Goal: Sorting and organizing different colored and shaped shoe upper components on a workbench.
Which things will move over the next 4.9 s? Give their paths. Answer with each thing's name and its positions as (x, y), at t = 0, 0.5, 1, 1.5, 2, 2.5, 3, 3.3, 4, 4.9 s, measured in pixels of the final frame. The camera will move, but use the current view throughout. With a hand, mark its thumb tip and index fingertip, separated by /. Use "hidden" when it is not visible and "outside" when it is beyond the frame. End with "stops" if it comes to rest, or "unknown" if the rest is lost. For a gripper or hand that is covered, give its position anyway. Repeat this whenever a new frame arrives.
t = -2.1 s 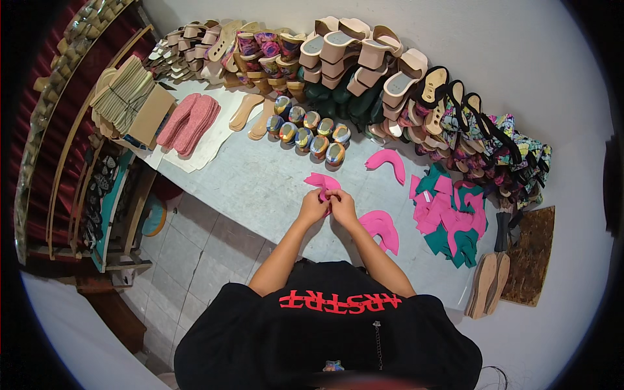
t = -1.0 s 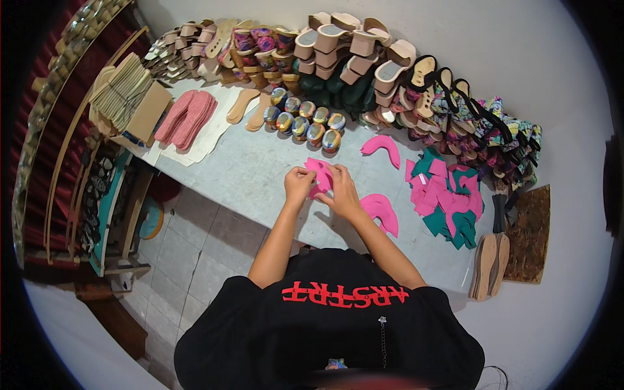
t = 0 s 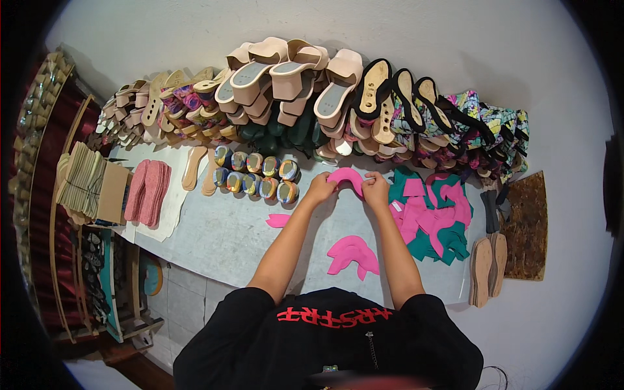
pink curved shoe upper: (280, 220) (280, 220) (288, 223) (291, 234) (297, 241) (298, 245) (293, 252) (285, 249) (277, 241) (296, 246)
left hand: (335, 182)/(337, 183) (326, 187)/(322, 180) (296, 237)/(287, 225) (298, 238)/(291, 228) (304, 237)/(308, 237) (298, 241)/(299, 242) (290, 241)/(294, 239) (300, 251)/(298, 245) (295, 242)/(296, 237) (274, 234)/(281, 237)
right hand: (364, 184)/(366, 177) (365, 186)/(368, 180) (308, 230)/(309, 222) (299, 236)/(306, 225) (303, 245)/(304, 236) (304, 251)/(309, 241) (303, 253)/(304, 242) (305, 248)/(308, 243) (299, 241)/(299, 240) (316, 233)/(313, 236)

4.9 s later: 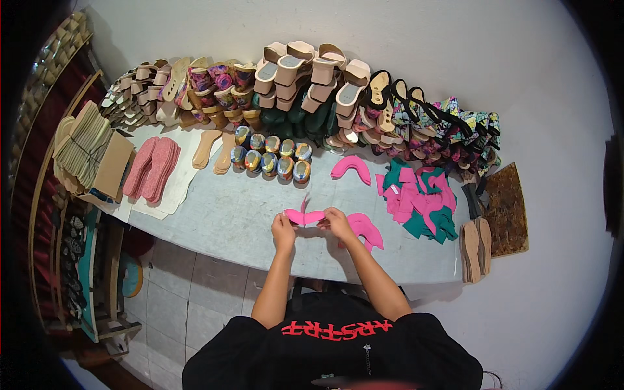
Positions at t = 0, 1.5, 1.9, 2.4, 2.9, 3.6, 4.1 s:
pink curved shoe upper: (312, 216) (366, 190) (355, 187) (350, 179) (354, 163) (352, 162) (351, 155)
pink curved shoe upper: (295, 215) (266, 223) stops
left hand: (283, 214)/(289, 218) (240, 199)/(243, 208) (329, 206)/(325, 191) (336, 188)/(336, 186) (336, 169)/(331, 160) (342, 171)/(336, 163) (341, 167)/(334, 160)
right hand: (324, 212)/(320, 216) (372, 191)/(381, 181) (357, 186)/(367, 175) (358, 190)/(365, 182) (365, 179)/(369, 177) (364, 175)/(365, 173) (362, 171)/(364, 170)

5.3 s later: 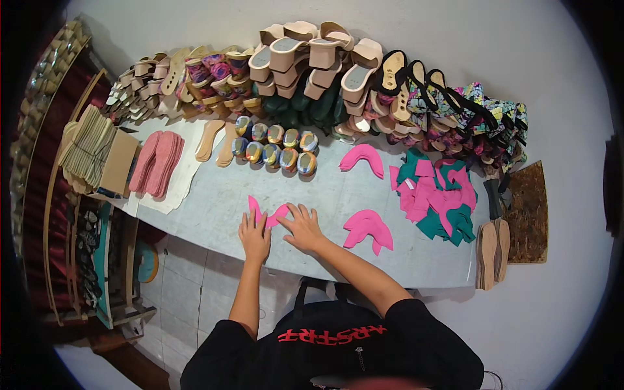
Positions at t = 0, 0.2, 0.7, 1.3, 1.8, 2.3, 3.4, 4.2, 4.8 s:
pink curved shoe upper: (266, 220) (268, 218) (332, 172) (362, 148) stops
left hand: (269, 229)/(266, 215) (274, 223)/(269, 216) (315, 191)/(314, 182) (341, 156)/(339, 150) (355, 200)/(352, 189) (359, 221)/(356, 214) (372, 226)/(367, 209) (368, 232)/(362, 209) (367, 244)/(366, 217)
right hand: (288, 235)/(284, 218) (289, 224)/(287, 210) (348, 182)/(349, 180) (378, 160)/(382, 160) (375, 194)/(385, 184) (375, 220)/(381, 215) (369, 214)/(375, 207) (371, 212)/(374, 207) (376, 222)/(377, 219)

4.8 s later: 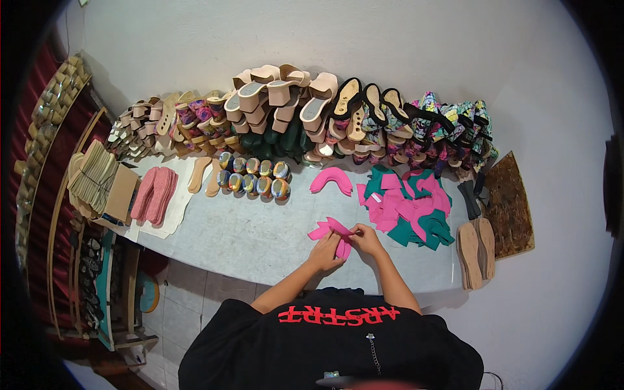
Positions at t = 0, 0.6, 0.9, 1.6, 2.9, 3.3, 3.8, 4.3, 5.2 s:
pink curved shoe upper: hidden hidden (327, 231) (307, 207) (315, 212) (317, 217) (318, 218) (320, 219) (327, 217)
pink curved shoe upper: hidden hidden hidden (288, 210) (311, 205) (311, 204) (314, 200) (314, 201) (327, 209)
left hand: (343, 259)/(340, 234) (344, 250)/(343, 231) (337, 238)/(339, 233) (283, 213)/(279, 208) (307, 212)/(307, 213) (308, 212)/(307, 212) (309, 207)/(308, 210) (314, 209)/(314, 209) (321, 214)/(319, 208)
right hand: (350, 237)/(351, 235) (351, 229)/(354, 222) (344, 236)/(353, 221) (349, 240)/(357, 224) (313, 219)/(315, 215) (316, 211)/(316, 214) (319, 209)/(319, 212) (321, 213)/(323, 213) (330, 212)/(330, 213)

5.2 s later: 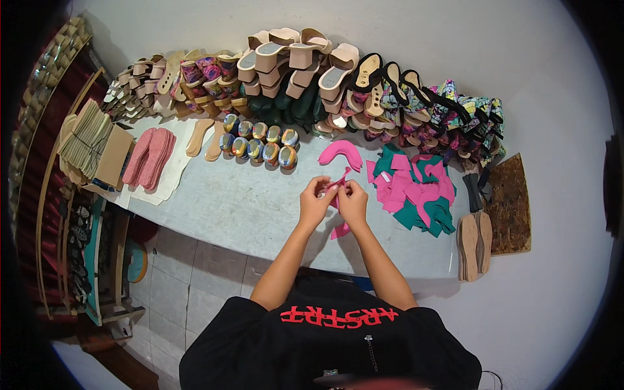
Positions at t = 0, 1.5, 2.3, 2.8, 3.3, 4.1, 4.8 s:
pink curved shoe upper: (337, 191) (330, 194) (329, 187) (331, 185) (337, 193) (340, 185) (343, 178)
pink curved shoe upper: (338, 182) (326, 182) (326, 180) (327, 181) (321, 191) (325, 172) (332, 193)

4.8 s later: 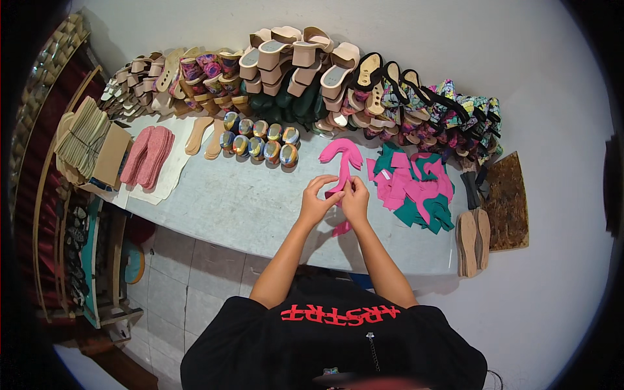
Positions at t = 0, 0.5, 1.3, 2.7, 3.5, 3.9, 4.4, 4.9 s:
pink curved shoe upper: (344, 175) (340, 189) (376, 173) (341, 146) stops
pink curved shoe upper: (333, 190) (327, 189) (295, 168) (313, 220) stops
pink curved shoe upper: hidden hidden (350, 197) (350, 197) (350, 197) (350, 197) (345, 199) (336, 176)
pink curved shoe upper: (343, 227) (343, 227) (343, 227) (343, 227) (343, 227) (343, 227) (345, 228) (366, 177)
left hand: (335, 187)/(334, 181) (324, 182)/(323, 183) (289, 172)/(292, 173) (326, 157)/(323, 151) (331, 163)/(326, 147) (331, 160)/(327, 145) (341, 209)/(338, 199) (330, 182)/(325, 175)
right hand: (346, 180)/(344, 184) (334, 189)/(334, 193) (372, 179)/(372, 182) (355, 161)/(359, 154) (345, 168)/(357, 156) (347, 169)/(360, 159) (346, 214)/(357, 203) (354, 189)/(354, 189)

